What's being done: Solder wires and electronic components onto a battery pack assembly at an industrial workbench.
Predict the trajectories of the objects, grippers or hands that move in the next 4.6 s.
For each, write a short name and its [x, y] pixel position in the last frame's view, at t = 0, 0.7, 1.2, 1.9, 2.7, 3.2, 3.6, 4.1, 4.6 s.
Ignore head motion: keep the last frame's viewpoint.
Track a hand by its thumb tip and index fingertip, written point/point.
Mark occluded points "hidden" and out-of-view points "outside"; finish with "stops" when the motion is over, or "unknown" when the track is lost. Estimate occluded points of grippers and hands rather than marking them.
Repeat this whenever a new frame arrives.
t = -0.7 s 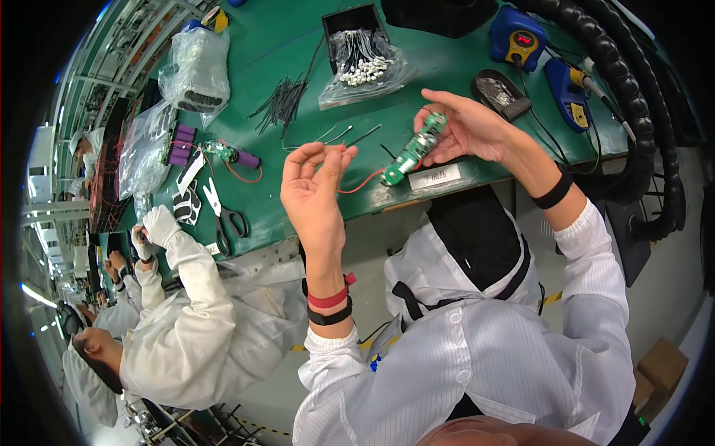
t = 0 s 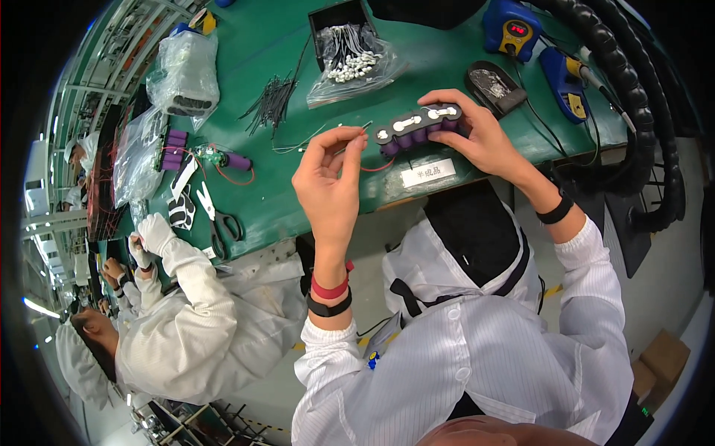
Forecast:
gray and black soldering iron: [599, 85] [599, 85] [599, 85] [605, 90] [488, 167] [456, 166] stops
left hand: [360, 140]/[355, 130] [359, 139]/[356, 133] [368, 143]/[365, 135] stops
right hand: [435, 137]/[424, 100] [435, 138]/[422, 108] [444, 138]/[438, 99] [599, 84]/[596, 74] [482, 174]/[482, 138] [448, 171]/[444, 142] stops

